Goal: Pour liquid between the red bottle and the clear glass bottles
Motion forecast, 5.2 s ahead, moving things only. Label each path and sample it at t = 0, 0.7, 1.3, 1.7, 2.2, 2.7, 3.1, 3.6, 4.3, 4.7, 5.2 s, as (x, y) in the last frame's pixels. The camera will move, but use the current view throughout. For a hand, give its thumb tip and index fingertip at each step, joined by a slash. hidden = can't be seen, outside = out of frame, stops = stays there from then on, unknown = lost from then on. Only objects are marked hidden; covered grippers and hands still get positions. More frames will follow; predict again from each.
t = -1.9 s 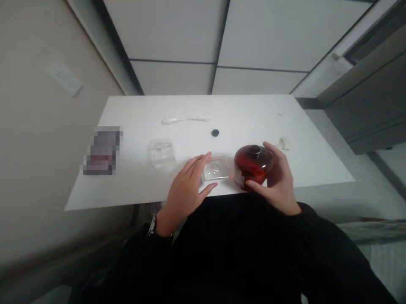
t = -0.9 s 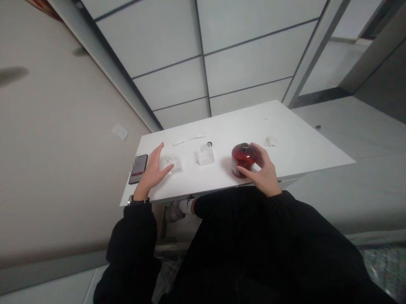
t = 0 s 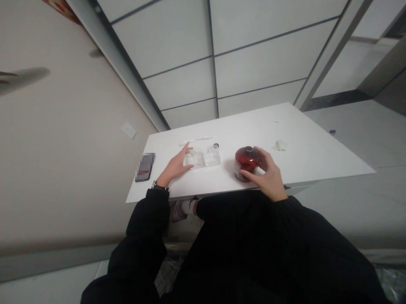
red bottle: (247, 163) (246, 161) (243, 164) (229, 168) (210, 164) (208, 163) (202, 162) (200, 162) (206, 162) (219, 160) (225, 146)
clear square glass bottle: (194, 159) (200, 157) (195, 167) (206, 176) (209, 178) stops
left hand: (192, 167)/(189, 141) (208, 162)/(205, 136) (199, 174)/(189, 152) (205, 185)/(198, 167) stops
right hand: (240, 171)/(252, 147) (238, 171)/(249, 147) (237, 177)/(252, 155) (231, 178)/(222, 156) (217, 175)/(201, 155) (215, 174)/(199, 157) (209, 170)/(193, 157) (207, 168)/(193, 157) (210, 168)/(199, 158) (223, 170)/(215, 151) (227, 153)/(219, 139)

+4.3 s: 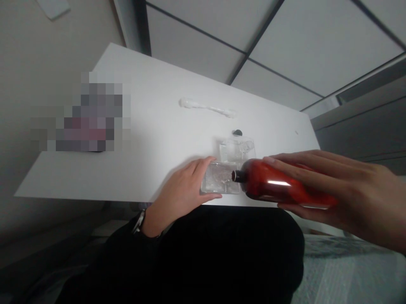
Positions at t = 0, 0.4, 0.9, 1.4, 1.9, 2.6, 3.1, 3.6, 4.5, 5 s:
red bottle: (284, 183) (286, 178) (295, 154) (298, 151) (300, 148) (304, 152) (295, 176) (287, 181) (291, 179) (287, 187)
right hand: (286, 198)/(262, 165) (285, 196)/(283, 158) (290, 166)/(284, 136) (293, 160)/(282, 132) (297, 156)/(280, 129) (299, 161)/(291, 133) (294, 194)/(286, 156) (284, 199)/(266, 161) (287, 194)/(258, 165) (282, 196)/(263, 165)

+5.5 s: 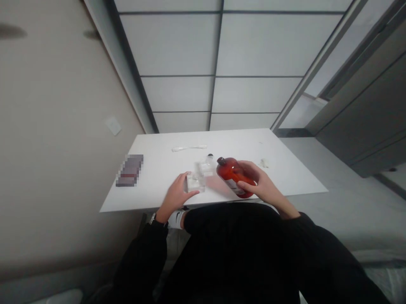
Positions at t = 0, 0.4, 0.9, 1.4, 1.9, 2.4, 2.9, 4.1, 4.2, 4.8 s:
red bottle: (237, 177) (243, 163) (238, 162) (238, 163) (228, 155) (224, 153) (222, 151) (214, 149) stops
clear square glass bottle: (195, 182) (188, 173) (190, 169) stops
left hand: (197, 190)/(191, 173) (191, 181)/(183, 162) (192, 175)/(183, 159) stops
right hand: (234, 182)/(233, 164) (243, 166)/(244, 154) (235, 168)/(241, 156) (230, 174)/(240, 160) (233, 164)/(230, 147) (234, 157)/(223, 145) (233, 151)/(218, 144) (218, 142)/(212, 145) (217, 142)/(212, 146) (224, 143)/(214, 144)

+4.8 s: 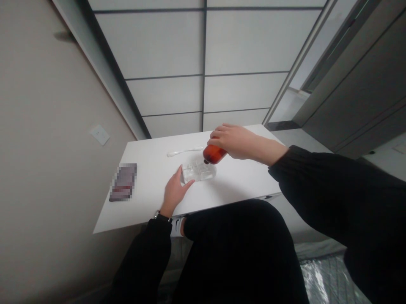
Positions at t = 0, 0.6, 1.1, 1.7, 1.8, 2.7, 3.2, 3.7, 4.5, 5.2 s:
red bottle: (215, 153) (227, 158) (223, 159) (217, 161) stops
clear square glass bottle: (190, 173) (190, 173) (192, 171) (190, 168) (188, 168) (181, 171) stops
small black bottle cap: (208, 157) (208, 157) (208, 157) (208, 157) (208, 157) (208, 157) (220, 148) (226, 141) (216, 149) (217, 149)
left hand: (192, 180)/(182, 165) (191, 180)/(181, 165) (199, 178)/(191, 152) (195, 176)/(194, 151) (194, 177)/(193, 151) (170, 161)/(174, 150) (173, 157)/(173, 153) stops
right hand: (222, 145)/(211, 147) (223, 167)/(225, 151) (221, 172)/(226, 152) (219, 174)/(218, 158) (219, 175)/(217, 157) (211, 163)/(205, 156) (219, 150)/(216, 147) (219, 143)/(220, 137) (212, 151)/(217, 146) (211, 152)/(212, 146)

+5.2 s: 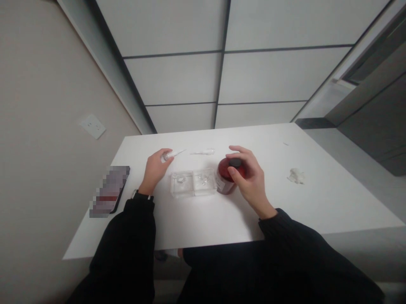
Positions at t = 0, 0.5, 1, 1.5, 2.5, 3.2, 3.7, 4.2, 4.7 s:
white pump top with tube: (169, 155) (157, 160) (174, 176) (183, 177) hidden hidden hidden hidden hidden
white pump top with tube: (207, 152) (207, 152) (207, 152) (207, 152) (214, 152) (207, 156) (204, 159) (202, 164) (202, 172)
left hand: (172, 158)/(172, 152) (161, 163)/(160, 156) (170, 181)/(180, 171) (183, 180)/(196, 168) (213, 156)/(219, 153) (218, 160)/(206, 150) (219, 165)/(205, 153) (211, 171)/(204, 160) (205, 182)/(207, 172)
right hand: (226, 167)/(229, 158) (230, 165)/(231, 161) (231, 165)/(231, 161) (232, 166)/(229, 160) (233, 165)/(230, 159) (235, 166)/(232, 160) stops

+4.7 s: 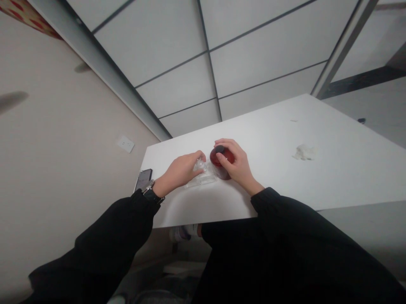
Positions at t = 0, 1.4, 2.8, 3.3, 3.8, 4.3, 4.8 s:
red bottle: (221, 161) (215, 148) stops
clear square glass bottle: (207, 174) (203, 158) stops
clear square glass bottle: (192, 180) (187, 161) stops
small black bottle cap: (219, 149) (213, 135) (216, 134) stops
white pump top with tube: (200, 164) (200, 148) (196, 150) stops
crumpled white tissue: (304, 152) (304, 152) (303, 152) (265, 163) (191, 211) (256, 171) (200, 183)
left hand: (202, 171)/(203, 163) (195, 167)/(195, 137) (188, 171)/(187, 155) stops
right hand: (216, 153)/(214, 149) (213, 150)/(215, 129) (299, 155)/(294, 147) (267, 166)/(259, 160) (196, 217)/(188, 216) (258, 175)/(253, 172) (201, 188)/(197, 186)

